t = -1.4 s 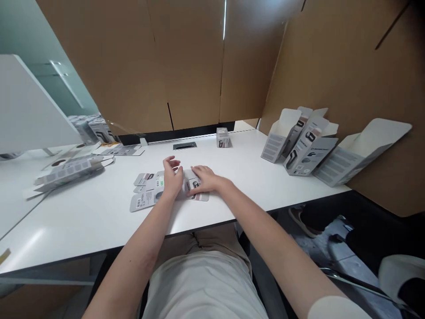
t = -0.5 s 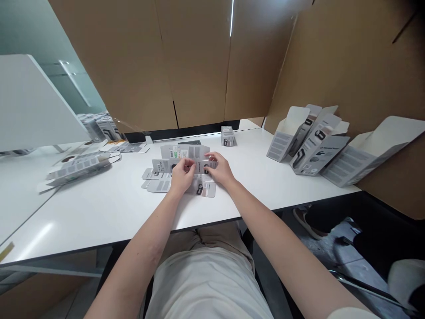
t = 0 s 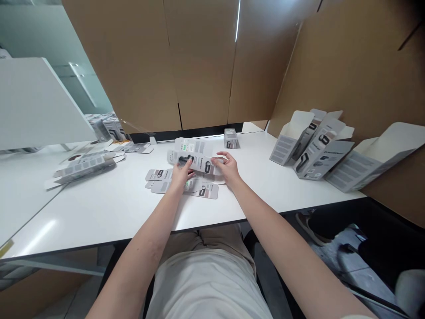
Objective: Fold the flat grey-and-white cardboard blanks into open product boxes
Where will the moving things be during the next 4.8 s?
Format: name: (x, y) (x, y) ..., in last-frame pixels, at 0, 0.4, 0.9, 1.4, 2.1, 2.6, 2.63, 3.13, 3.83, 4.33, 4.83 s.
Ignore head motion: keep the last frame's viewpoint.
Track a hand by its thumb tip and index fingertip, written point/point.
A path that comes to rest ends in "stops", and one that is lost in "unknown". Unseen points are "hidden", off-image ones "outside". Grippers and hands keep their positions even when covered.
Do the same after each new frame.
grey-and-white cardboard box blank: (195, 157) (181, 161) (175, 151) (198, 169) (197, 163) (195, 169) (195, 169) (197, 167) (191, 166) stops
left hand: (191, 159)/(181, 159) (181, 155)/(178, 156) (190, 155)/(187, 156) (192, 163)/(193, 159) (190, 155)/(191, 158) (189, 157)/(196, 162) (190, 158)/(195, 163) (191, 153)/(205, 160) (184, 151)/(196, 161) (190, 154)/(196, 161) unknown
right hand: (210, 159)/(218, 155) (204, 167)/(210, 159) (207, 162)/(211, 156) (210, 159)/(205, 166) (202, 167)/(209, 150) (196, 192)/(195, 162) (196, 191)/(195, 162) (197, 182)/(194, 162) (201, 180)/(196, 170) (203, 175)/(198, 170) (204, 170)/(203, 167)

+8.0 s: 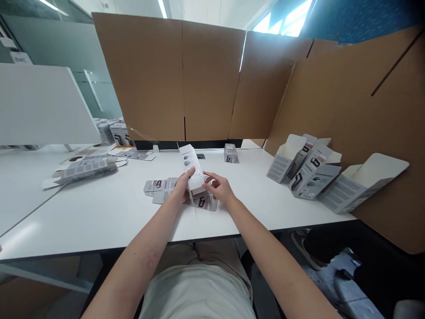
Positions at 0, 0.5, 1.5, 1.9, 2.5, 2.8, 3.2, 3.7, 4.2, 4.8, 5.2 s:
grey-and-white cardboard box blank: (193, 169) (192, 169) (201, 169) (196, 168) (188, 167) (195, 164) (196, 165) (196, 165) (195, 167) (191, 166) (175, 163)
left hand: (195, 167)/(197, 170) (196, 167)/(198, 171) (206, 173)/(205, 174) (201, 168)/(202, 172) (189, 162)/(193, 167) (201, 169)/(202, 170) (202, 170)/(202, 170) (201, 169)/(201, 170) (198, 166)/(199, 167) (194, 167)/(195, 166) (177, 163)/(180, 161)
right hand: (201, 184)/(201, 173) (199, 186)/(204, 173) (206, 182)/(209, 173) (202, 183)/(211, 170) (200, 185)/(207, 173) (201, 184)/(209, 173) (205, 184)/(209, 172) (204, 184)/(209, 172) (205, 178)/(209, 174) (205, 178)/(207, 173) (207, 177)/(210, 186)

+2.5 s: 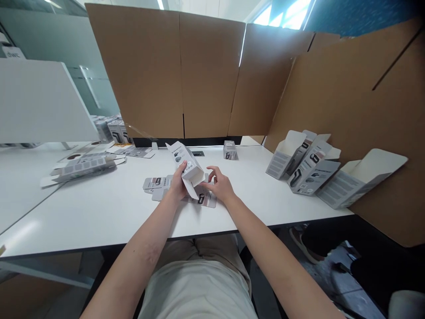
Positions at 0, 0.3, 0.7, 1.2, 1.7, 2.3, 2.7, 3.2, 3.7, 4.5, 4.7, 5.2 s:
grey-and-white cardboard box blank: (187, 165) (194, 162) (195, 163) (195, 163) (194, 165) (190, 164) (174, 161) (177, 160) (176, 161) (180, 161) stops
left hand: (188, 159)/(192, 164) (200, 167)/(201, 168) (201, 167)/(201, 168) (200, 167)/(200, 167) (197, 164)/(198, 165) (193, 164)/(194, 164) (176, 161)/(179, 159) (183, 161)/(182, 160) (182, 161)/(182, 160) (184, 162)/(185, 160) (184, 163)/(185, 160) (182, 160)/(184, 159)
right hand: (199, 183)/(206, 171) (200, 182)/(208, 170) (204, 182)/(208, 169) (203, 182)/(208, 169) (204, 176)/(208, 172) (204, 176)/(206, 171) (206, 174)/(209, 184) (206, 178)/(212, 185) (207, 175)/(213, 184) (204, 174)/(210, 186) stops

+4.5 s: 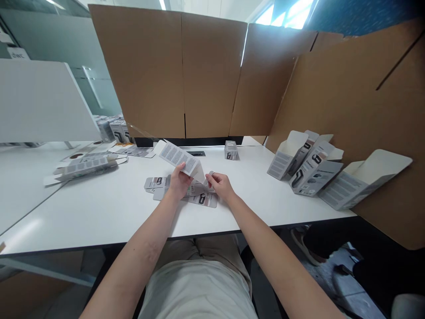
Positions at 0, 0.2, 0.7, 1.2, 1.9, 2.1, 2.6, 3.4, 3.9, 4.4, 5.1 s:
left hand: (185, 162)/(187, 159) (185, 163)/(186, 160) (183, 160)/(185, 158) (173, 160)/(177, 160) (196, 163)/(197, 165) unknown
right hand: (205, 174)/(211, 186) (205, 174)/(212, 187) (206, 173)/(214, 186) (199, 184)/(205, 164) (200, 183)/(206, 162) (200, 182)/(207, 163) (200, 181)/(207, 163) (200, 182)/(208, 164) (200, 182)/(209, 163) (201, 182)/(208, 164) (203, 176)/(209, 162)

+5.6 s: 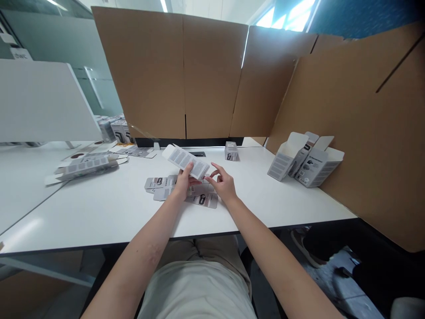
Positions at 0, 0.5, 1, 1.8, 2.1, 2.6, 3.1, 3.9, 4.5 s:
grey-and-white cardboard box blank: (188, 163) (192, 164) (195, 166) (255, 177) (349, 191) (355, 188) stops
grey-and-white cardboard box blank: (170, 188) (170, 188) (170, 188) (170, 188) (170, 188) (170, 188) (179, 184) (195, 168) (189, 154)
left hand: (192, 161)/(194, 163) (199, 164)/(200, 167) (200, 166)/(202, 168) (213, 199)/(206, 174) (212, 197)/(207, 176) (211, 196)/(207, 176) (194, 179)/(197, 170) (200, 173)/(199, 170) (191, 163)/(184, 163)
right hand: (204, 176)/(209, 164) (207, 173)/(210, 165) (203, 178)/(209, 168) (250, 184)/(257, 178) (324, 193)/(341, 195) (326, 185)/(368, 175) (198, 185)/(202, 173) (212, 168)/(222, 163) (217, 162)/(222, 161)

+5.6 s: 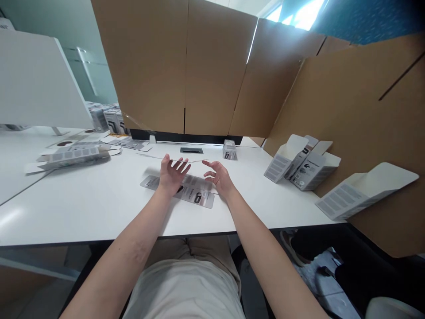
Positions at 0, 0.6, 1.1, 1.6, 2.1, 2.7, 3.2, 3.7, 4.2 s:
grey-and-white cardboard box blank: (184, 162) (185, 165) (175, 159) (188, 161) (179, 160) (182, 161) (180, 157) (186, 159) (192, 162)
left hand: (169, 154)/(175, 162) (183, 157)/(184, 164) (181, 157)/(175, 157) (196, 164)/(190, 162) (178, 155)/(175, 156) (175, 153)/(177, 157) (182, 157)/(183, 160) (183, 156)/(190, 160) (196, 163)/(202, 166)
right hand: (212, 160)/(211, 167) (191, 188)/(196, 189) (206, 166)/(207, 177) (200, 170)/(200, 171) (199, 172)/(203, 174) (209, 164)/(211, 168) (204, 168)/(204, 168) (199, 174)/(202, 176) (202, 172)/(209, 182)

